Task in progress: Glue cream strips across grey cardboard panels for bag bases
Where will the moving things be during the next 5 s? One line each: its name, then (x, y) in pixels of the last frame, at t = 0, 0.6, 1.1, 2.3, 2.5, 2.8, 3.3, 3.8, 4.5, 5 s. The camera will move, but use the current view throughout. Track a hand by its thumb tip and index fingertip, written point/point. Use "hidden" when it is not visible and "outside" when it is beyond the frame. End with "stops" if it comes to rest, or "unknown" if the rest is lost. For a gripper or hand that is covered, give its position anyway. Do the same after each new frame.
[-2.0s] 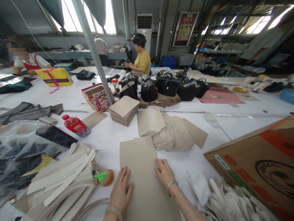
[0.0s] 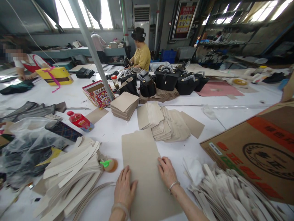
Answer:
left hand: (134, 181)/(131, 171) (134, 186)/(131, 173) (134, 189)/(132, 176) (135, 195)/(132, 181) (136, 197)/(133, 181) (139, 201)/(136, 184) (141, 194)/(138, 181) (140, 191)/(138, 180) (132, 203)/(133, 193) (132, 204)/(135, 193)
right hand: (161, 166)/(157, 159) (161, 169)/(158, 161) (162, 171)/(158, 163) (163, 175)/(160, 165) (166, 179)/(162, 167) (161, 189)/(156, 174) (149, 196)/(147, 179) (151, 205)/(149, 186) (157, 212)/(157, 191) outside/(145, 198)

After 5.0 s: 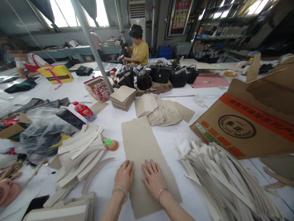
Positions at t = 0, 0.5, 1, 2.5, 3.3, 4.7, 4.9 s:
left hand: (131, 169)/(133, 163) (129, 169)/(133, 163) (129, 170)/(132, 163) (135, 183)/(141, 174) (130, 182)/(134, 177) (138, 188)/(136, 176) (138, 188)/(136, 176)

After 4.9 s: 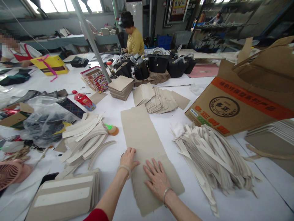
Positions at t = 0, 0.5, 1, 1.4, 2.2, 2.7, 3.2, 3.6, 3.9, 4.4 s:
long grey cardboard panel: (144, 147) (144, 147) (145, 149) (146, 152) (146, 156) (147, 156) (147, 159) stops
left hand: (138, 163)/(136, 154) (138, 163)/(136, 154) (138, 163)/(136, 154) (137, 163)/(135, 155) (138, 163)/(136, 156) (137, 164)/(137, 156) (144, 212)/(147, 196) (143, 212)/(146, 195) (144, 213)/(146, 196) (145, 213)/(145, 202)
right hand: (145, 182)/(143, 167) (145, 185)/(144, 169) (146, 193)/(145, 176) unknown

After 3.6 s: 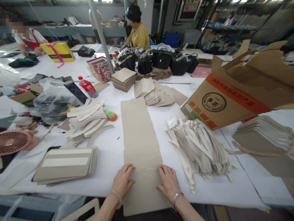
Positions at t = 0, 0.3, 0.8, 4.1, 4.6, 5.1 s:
long grey cardboard panel: (141, 145) (141, 144) (141, 145) (133, 126) stops
right hand: (159, 184)/(158, 170) (158, 183)/(158, 171) (158, 186)/(158, 173) (166, 112)/(167, 110) (112, 121)/(115, 111) (112, 115)/(115, 110)

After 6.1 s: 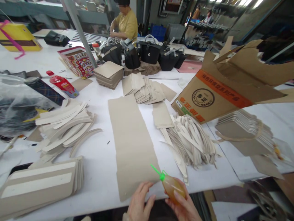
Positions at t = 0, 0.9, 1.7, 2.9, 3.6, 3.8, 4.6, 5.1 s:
amber glue bottle with green nozzle: (173, 187) (175, 190) (172, 188) (170, 183) (170, 181) (171, 183) (165, 182) (143, 191)
left hand: (154, 197)/(155, 185) (148, 195)/(151, 183) (148, 194)/(151, 183) (152, 193)/(152, 182) (152, 194)/(153, 182) (152, 194)/(153, 182) (153, 199)/(152, 184) (148, 207)/(146, 192)
right hand: (178, 192)/(175, 180) (176, 198)/(178, 181) (172, 194)/(175, 179) (170, 188)/(172, 176) (170, 186)/(172, 175) (171, 186)/(173, 175) (167, 184)/(168, 174) (143, 197)/(142, 182)

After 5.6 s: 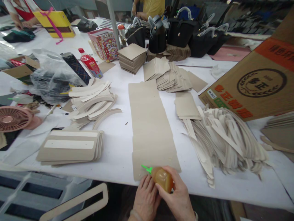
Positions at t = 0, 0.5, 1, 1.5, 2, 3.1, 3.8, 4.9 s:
amber glue bottle with green nozzle: (162, 179) (162, 176) (185, 179) (191, 172) (179, 171) (182, 164) (186, 158) (166, 159)
left hand: (163, 194)/(163, 180) (163, 194)/(162, 179) (163, 192)/(162, 177) (162, 190)/(162, 177) (161, 192)/(162, 176) (159, 188)/(159, 175) (160, 186)/(161, 172) (162, 188)/(160, 172)
right hand: (162, 183)/(163, 169) (161, 182)/(164, 168) (189, 184)/(190, 173) (191, 175)/(197, 170) (180, 175)/(185, 169) (186, 167)/(186, 161) (183, 164)/(191, 153) (166, 164)/(171, 153)

